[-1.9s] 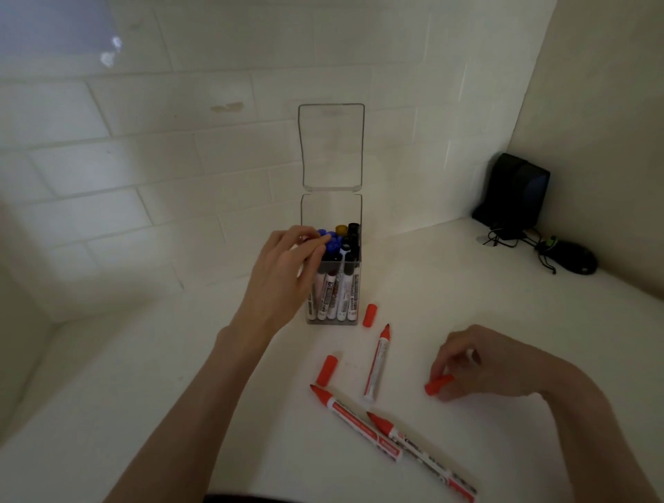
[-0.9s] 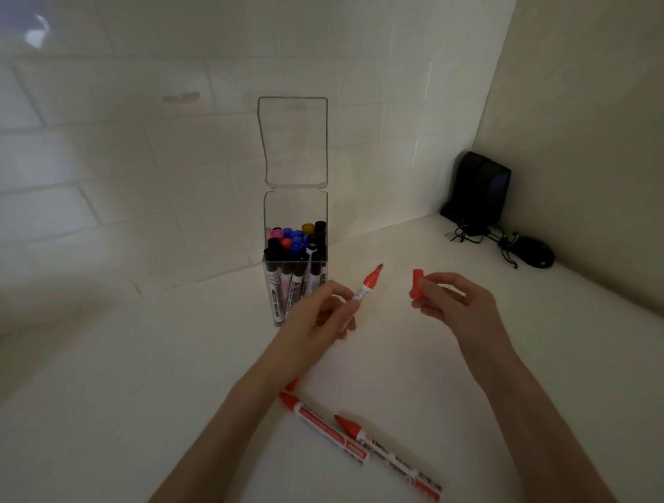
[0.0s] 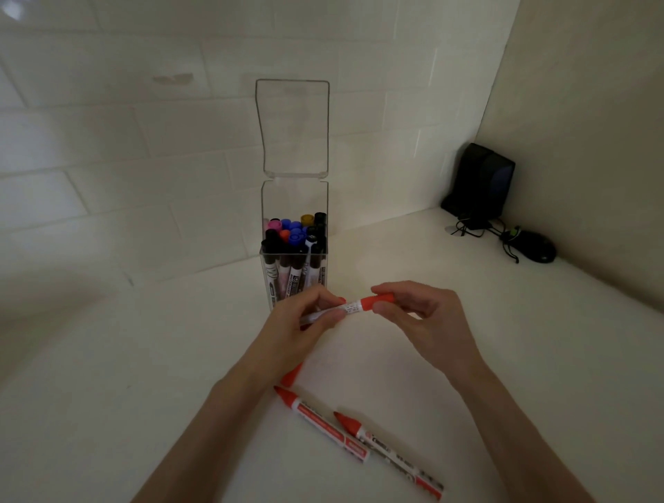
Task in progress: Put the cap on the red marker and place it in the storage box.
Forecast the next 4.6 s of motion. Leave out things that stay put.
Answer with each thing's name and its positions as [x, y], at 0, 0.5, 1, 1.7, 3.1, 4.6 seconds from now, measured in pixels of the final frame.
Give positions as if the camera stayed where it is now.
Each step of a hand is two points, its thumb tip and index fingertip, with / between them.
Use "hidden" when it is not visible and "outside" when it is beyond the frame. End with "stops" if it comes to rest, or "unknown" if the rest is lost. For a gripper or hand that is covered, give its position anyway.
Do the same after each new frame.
red marker with white barrel: [342, 310] [337, 301] [327, 201] [299, 202] [343, 189] [335, 200]
red marker cap: [378, 301] [372, 288] [370, 176] [319, 162] [376, 150] [354, 158]
left hand: [342, 311]/[343, 310] [340, 302]/[340, 302] [303, 283]/[250, 232] [297, 281]/[275, 245] [318, 260]/[300, 235] [317, 267]/[309, 242]
right hand: [376, 306]/[375, 293] [368, 292]/[366, 283] [363, 179]/[375, 163] [320, 163]/[317, 135] [373, 151]/[372, 130] [356, 161]/[347, 137]

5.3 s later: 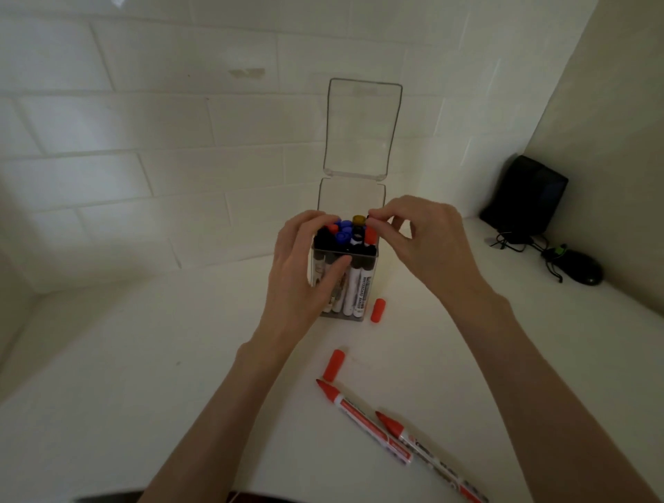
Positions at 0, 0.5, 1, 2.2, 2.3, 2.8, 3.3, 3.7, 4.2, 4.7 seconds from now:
red marker with black lettering: [432, 458] [432, 458] [432, 458] [433, 398] [432, 359] [425, 312] [404, 323] [407, 319] [369, 341] [364, 344]
red marker cap: [378, 310] [378, 310] [380, 306] [363, 306] [364, 309] [358, 306] [366, 320] [365, 310] [329, 343] [325, 340]
left hand: [343, 257]/[330, 220] [334, 263]/[328, 227] [337, 262]/[329, 224] [360, 310]/[369, 299] [361, 314]/[370, 301] [358, 310]/[362, 299] [367, 321]/[371, 313] [364, 311]/[367, 299] [340, 282]/[384, 306] [334, 276]/[374, 291]
right hand: [372, 218]/[373, 215] [358, 235]/[369, 244] [371, 316]/[370, 302] [428, 405]/[437, 395] [423, 357]/[431, 358] [422, 316]/[413, 305] [404, 320]/[392, 310] [401, 323]/[394, 308] [367, 339]/[358, 324] [351, 346]/[344, 330]

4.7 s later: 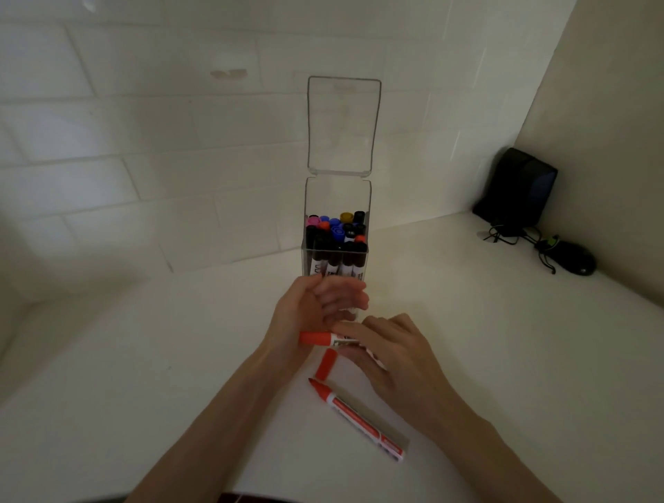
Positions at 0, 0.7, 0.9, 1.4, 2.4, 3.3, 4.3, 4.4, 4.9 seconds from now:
red marker with black lettering: [354, 341] [332, 185] [324, 207] [310, 201] [309, 275] hidden hidden hidden hidden
red marker with red stripe: [357, 419] [357, 419] [357, 419] [357, 419] [357, 419] [427, 346] [385, 326] [386, 325] [396, 332]
red marker cap: [315, 339] [364, 148] [341, 166] [313, 157] [305, 245] [309, 240] stops
red marker cap: [326, 364] [326, 364] [326, 364] [326, 364] [326, 364] [326, 366] [347, 327] [347, 323] [369, 331]
left hand: [323, 274]/[363, 288] [301, 264]/[291, 241] [298, 265]/[288, 241] [308, 270]/[296, 240] [302, 280]/[300, 244] [340, 353]/[321, 344] [360, 338]/[354, 322] [362, 332]/[355, 319] [368, 313]/[357, 305]
right hand: [342, 344]/[334, 328] [341, 170]/[347, 166] [325, 188]/[333, 183] [308, 187]/[298, 144] [294, 227]/[313, 227] [412, 334]/[423, 350] [389, 325]/[382, 311] [387, 324]/[381, 312] [388, 335]/[376, 322]

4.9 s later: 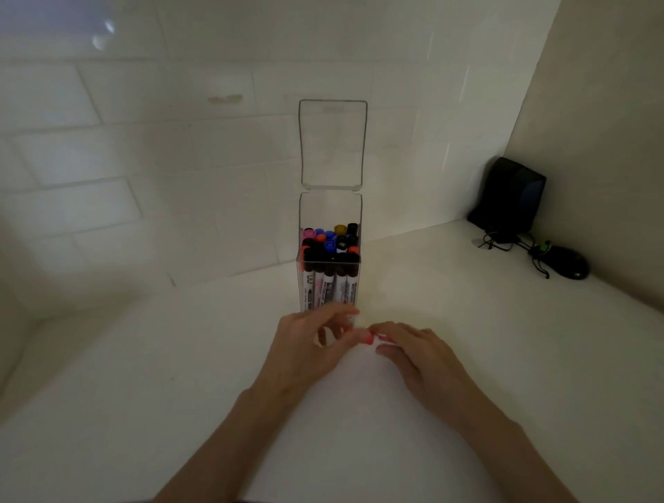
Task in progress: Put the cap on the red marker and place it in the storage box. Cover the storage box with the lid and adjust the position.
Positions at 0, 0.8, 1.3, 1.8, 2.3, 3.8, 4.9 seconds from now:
red marker with red stripe: [390, 339] [398, 209] [375, 263] hidden hidden hidden hidden
red marker cap: [354, 250] [401, 280] hidden hidden hidden [410, 285] [388, 273]
red marker cap: [304, 252] [350, 287] [359, 296] [358, 293] [358, 293] [355, 285] hidden
red marker cap: [363, 338] [429, 170] [377, 236] [373, 259] [374, 260] [376, 258] [355, 252]
clear storage box with hinged lid: [329, 271] [375, 304] [383, 313] [381, 311] [381, 311] [383, 305] [367, 295]
left hand: [360, 320]/[351, 313] [388, 334]/[348, 268] [395, 347]/[356, 272] [392, 344]/[355, 270] [394, 348]/[359, 273] [346, 184]/[348, 163] [373, 305]/[330, 221]
right hand: [381, 342]/[370, 330] [409, 192]/[435, 146] [375, 240]/[375, 222] [374, 267]/[370, 253] [380, 280]/[371, 258] [420, 177]/[414, 161] [390, 286]/[399, 246]

